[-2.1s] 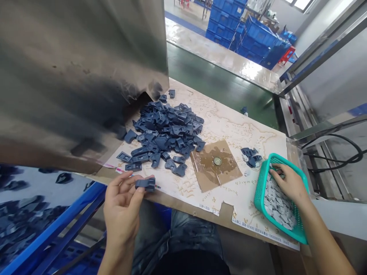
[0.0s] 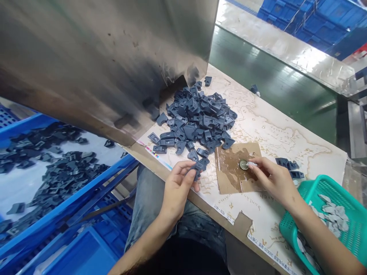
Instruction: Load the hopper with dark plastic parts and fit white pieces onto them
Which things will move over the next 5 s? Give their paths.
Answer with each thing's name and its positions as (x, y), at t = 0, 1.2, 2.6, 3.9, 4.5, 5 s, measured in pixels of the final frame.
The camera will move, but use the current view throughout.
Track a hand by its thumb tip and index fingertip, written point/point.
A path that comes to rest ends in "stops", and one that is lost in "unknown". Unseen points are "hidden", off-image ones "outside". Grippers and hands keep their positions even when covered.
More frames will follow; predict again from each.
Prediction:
dark plastic part: (196, 170) (206, 178) (222, 194) (292, 112) stops
small white plastic piece: (251, 164) (254, 165) (235, 195) (295, 117) stops
dark plastic part: (203, 163) (203, 163) (203, 163) (206, 168) (209, 176) (212, 180)
left hand: (196, 168)/(194, 164) (207, 177)/(206, 173) (230, 195)/(226, 191) (204, 171)/(204, 167) (210, 178)/(210, 168) (213, 184)/(211, 174)
right hand: (251, 165)/(247, 165) (256, 170)/(252, 166) (239, 199)/(231, 198) (332, 125)/(337, 124) (308, 205)/(310, 207) (321, 198)/(319, 195)

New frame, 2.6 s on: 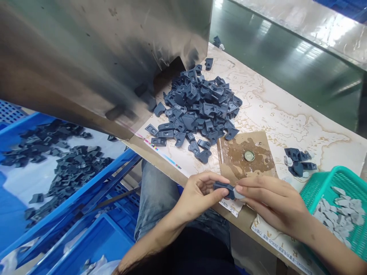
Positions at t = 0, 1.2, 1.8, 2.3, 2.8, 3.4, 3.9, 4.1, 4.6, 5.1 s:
dark plastic part: (224, 189) (316, 89) stops
small white plastic piece: (239, 194) (319, 96) stops
dark plastic part: (203, 156) (207, 160) (211, 170) (214, 174) (214, 174) (212, 174) (215, 174) (214, 174) (215, 180) (223, 195)
small white plastic piece: hidden hidden hidden (333, 197) (326, 188) (256, 157) (255, 155) (254, 153) (254, 169) (241, 196)
left hand: (234, 191)/(229, 185) (206, 163)/(206, 159) (212, 172)/(212, 161) (216, 177)/(214, 167) (216, 178)/(215, 168) (214, 178)/(215, 169) (215, 178)/(217, 169) (215, 178)/(217, 169) (221, 184)/(219, 175) (230, 200)/(231, 191)
right hand: (244, 195)/(235, 193) (361, 108)/outside (323, 199)/(324, 202) (339, 193)/(336, 190) (337, 202)/(319, 189) (258, 156)/(253, 153) (256, 155)/(253, 156) (259, 155)/(256, 153) (265, 176)/(253, 172) (264, 210)/(243, 201)

